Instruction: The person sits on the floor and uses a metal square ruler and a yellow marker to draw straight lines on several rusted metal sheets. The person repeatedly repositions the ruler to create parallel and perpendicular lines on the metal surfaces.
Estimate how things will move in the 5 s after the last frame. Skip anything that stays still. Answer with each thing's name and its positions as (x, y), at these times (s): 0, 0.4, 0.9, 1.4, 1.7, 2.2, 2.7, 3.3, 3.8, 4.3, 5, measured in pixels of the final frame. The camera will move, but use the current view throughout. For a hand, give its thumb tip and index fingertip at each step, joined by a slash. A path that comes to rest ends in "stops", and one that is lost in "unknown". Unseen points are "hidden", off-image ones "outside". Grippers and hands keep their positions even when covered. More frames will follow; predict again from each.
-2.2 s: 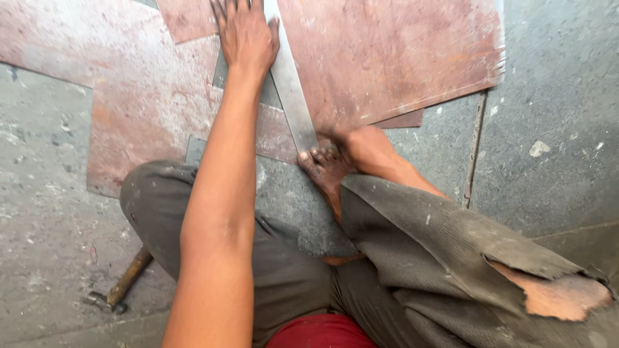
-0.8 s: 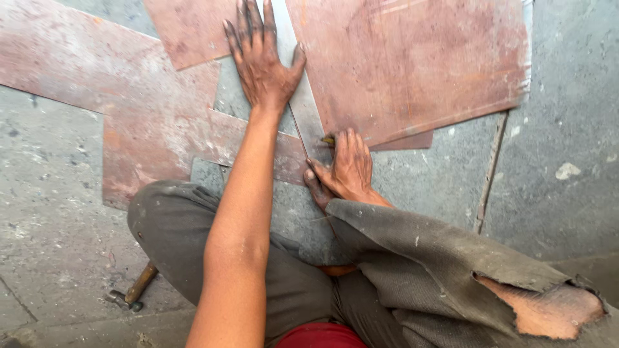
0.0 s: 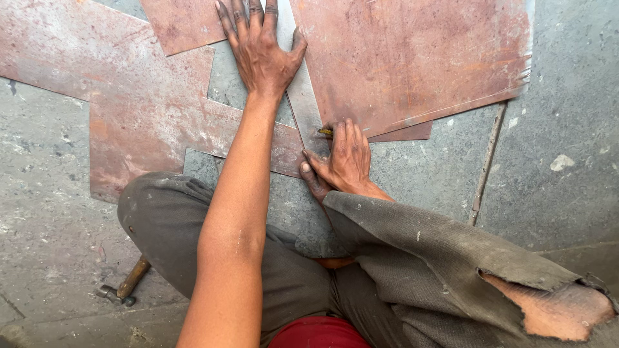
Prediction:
L-shaped metal square ruler: (286, 34) (287, 30) (281, 20) (280, 18) (286, 24) (284, 24) outside outside outside outside outside
yellow marker: (325, 131) (351, 90) hidden hidden hidden hidden hidden hidden hidden hidden hidden
large notched rusty metal sheet: (397, 39) (397, 39) (397, 39) (397, 39) (397, 39) (397, 39) (397, 39) (381, 10) outside outside outside
left hand: (306, 31)/outside (300, 30)/outside (299, 30)/outside (292, 20)/outside (292, 23)/outside (306, 34)/outside (262, 103)/(228, 83) (268, 124)/(237, 117) (156, 236)/(130, 226) (162, 235)/(152, 234) (127, 225)/(128, 227)
right hand: (308, 153)/(332, 131) (356, 94)/(347, 83) outside outside (348, 170)/(336, 151) (352, 171)/(340, 153) (543, 74)/(543, 64) (397, 118)/(393, 117) (462, 43)/(463, 53) (422, 52)/(431, 50) (397, 65)/(417, 37)

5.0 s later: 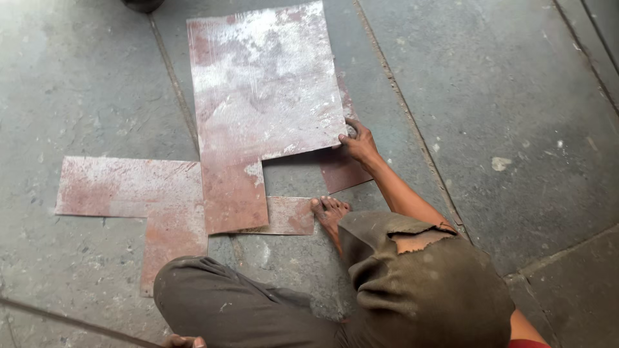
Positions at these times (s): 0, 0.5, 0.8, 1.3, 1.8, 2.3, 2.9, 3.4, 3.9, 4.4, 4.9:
L-shaped metal square ruler: (68, 320) (188, 124) (258, 198) (268, 207) (271, 207) (270, 209) (266, 208) (266, 208) (252, 192) (252, 142) (257, 144)
yellow marker: hidden hidden (394, 166) (374, 170) (375, 136) (361, 120) hidden hidden (387, 150) (377, 138) (368, 127)
large notched rusty metal sheet: (263, 102) (270, 143) (266, 125) stops
left hand: (167, 314)/(167, 321) (175, 224)/(168, 246) (237, 200)/(213, 201) (246, 202)/(230, 207) (248, 202)/(231, 212) (249, 203)/(230, 211) (249, 201)/(231, 207) (249, 201)/(231, 207) (234, 191)/(214, 198) (236, 156)/(219, 143) (242, 158)/(225, 141)
right hand: (340, 137)/(346, 120) (368, 168)/(370, 158) (399, 169)/(392, 159) (375, 175)/(370, 164) (379, 144)/(377, 141) (365, 128)/(364, 124) (375, 198)/(361, 182) (355, 141)/(348, 128) (388, 156)/(386, 144) (381, 120)/(376, 112) (365, 129)/(360, 124)

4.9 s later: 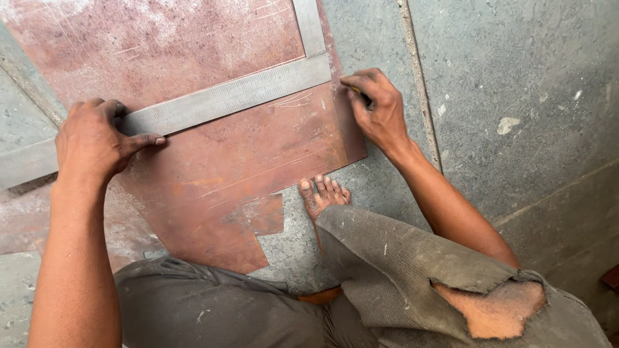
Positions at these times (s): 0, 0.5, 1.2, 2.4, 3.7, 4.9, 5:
L-shaped metal square ruler: (184, 112) (186, 110) (188, 108) (148, 129) (152, 123) (167, 108) (172, 107)
yellow marker: (356, 91) (323, 97) hidden (300, 130) (247, 128) (261, 98) (260, 101)
left hand: (164, 144)/(125, 114) (165, 141)/(132, 113) (167, 141)/(133, 112) (124, 165)/(86, 132) (131, 159)/(100, 123) (90, 141)/(85, 126) (89, 128)/(87, 119)
right hand: (351, 94)/(344, 85) (318, 103)/(316, 93) (337, 146)/(340, 146) (298, 139)/(295, 126) (246, 132)/(239, 122) (254, 103)/(249, 92) (256, 108)/(250, 97)

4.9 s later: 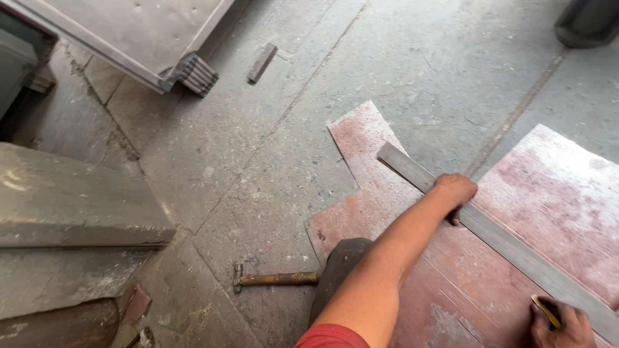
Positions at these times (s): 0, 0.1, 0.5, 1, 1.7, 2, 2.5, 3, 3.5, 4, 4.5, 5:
L-shaped metal square ruler: (513, 246) (512, 248) (490, 238) (482, 240) (484, 241) (483, 240) (481, 239) (482, 239) (483, 239) (484, 238) (484, 238) (474, 235)
yellow marker: (545, 310) (546, 312) (547, 319) (542, 318) (550, 313) (532, 303) (547, 314) (486, 333) (525, 292) (517, 285) (510, 278) outside
left hand: (456, 207)/(461, 201) (462, 204)/(464, 200) (458, 229)/(464, 206) (446, 232)/(455, 205) stops
right hand: (534, 304)/(542, 297) (535, 309)/(542, 300) (544, 320)/(549, 310) (535, 317)/(544, 312) (541, 310)/(549, 308) (555, 314)/(544, 321) (542, 312)/(548, 308) (480, 335)/(479, 327) (519, 292)/(525, 290) (489, 311)/(488, 306) (513, 285)/(515, 284) outside

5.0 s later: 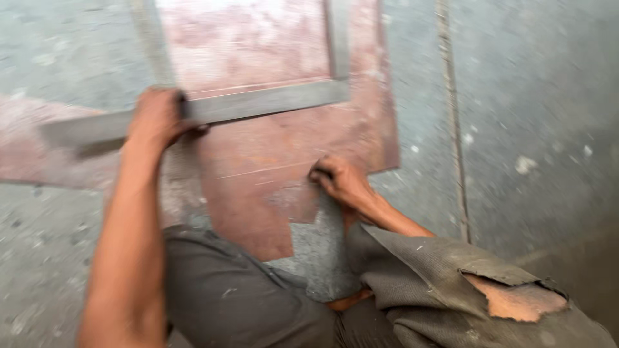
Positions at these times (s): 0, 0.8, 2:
L-shaped metal square ruler: (222, 108) (260, 146) (288, 153)
yellow marker: (330, 138) (411, 172) (433, 126)
left hand: (207, 129)/(185, 104) (245, 167)/(227, 143) (254, 170)/(234, 135)
right hand: (318, 178)/(314, 175) (406, 171)/(410, 165) (429, 130)/(432, 114)

